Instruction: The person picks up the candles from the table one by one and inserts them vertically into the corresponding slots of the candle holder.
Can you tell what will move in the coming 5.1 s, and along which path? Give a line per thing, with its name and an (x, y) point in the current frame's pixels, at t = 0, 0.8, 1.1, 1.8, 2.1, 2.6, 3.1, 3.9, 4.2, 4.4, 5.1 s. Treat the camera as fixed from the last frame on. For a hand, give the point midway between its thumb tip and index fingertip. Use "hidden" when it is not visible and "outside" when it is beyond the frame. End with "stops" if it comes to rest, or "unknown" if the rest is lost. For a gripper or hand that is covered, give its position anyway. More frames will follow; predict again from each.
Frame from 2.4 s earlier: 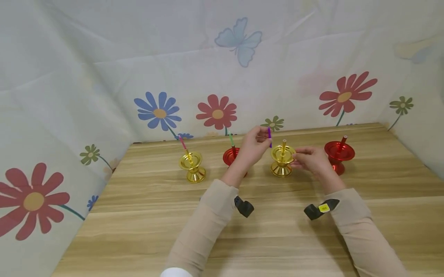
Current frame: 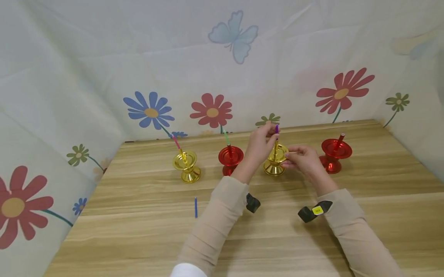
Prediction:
blue candle: (196, 208) (196, 208) (196, 208) (196, 208) (196, 208) (196, 208) (194, 212) (195, 203) (196, 203) (195, 203) (198, 199)
left hand: (273, 132) (265, 134) (262, 140) (236, 157) (217, 164) (200, 180) (194, 199) (188, 207) (188, 208) (188, 208) (193, 204)
right hand: (280, 151) (285, 151) (295, 149) (320, 145) (329, 144) (335, 143) (341, 145) (338, 148) (337, 148) (338, 148) (334, 149)

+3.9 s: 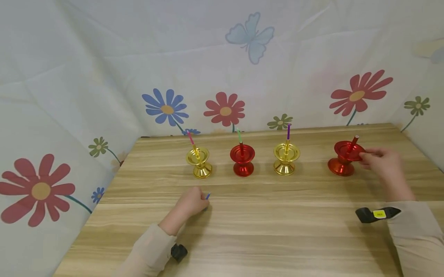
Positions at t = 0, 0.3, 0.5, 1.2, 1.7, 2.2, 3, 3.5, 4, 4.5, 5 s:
blue candle: (207, 197) (208, 197) (207, 196) (210, 193) (219, 184) (237, 179) (271, 174) (294, 165) (306, 154) (312, 150) (321, 139)
red candle holder: (346, 156) (346, 156) (347, 156) (342, 156) (340, 157) (338, 157) stops
left hand: (199, 201) (199, 202) (199, 202) (205, 198) (215, 188) (231, 184) (266, 177) (288, 168) (300, 159) (306, 153) (315, 143)
right hand: (351, 151) (350, 150) (351, 151) (347, 151) (345, 151) (342, 151) stops

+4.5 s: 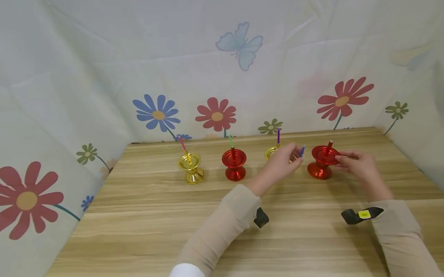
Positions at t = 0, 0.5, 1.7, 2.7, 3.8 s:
blue candle: (302, 152) (309, 142) (324, 131) (332, 133) (333, 135)
left hand: (296, 156) (305, 146) (319, 133) (327, 134) (326, 138)

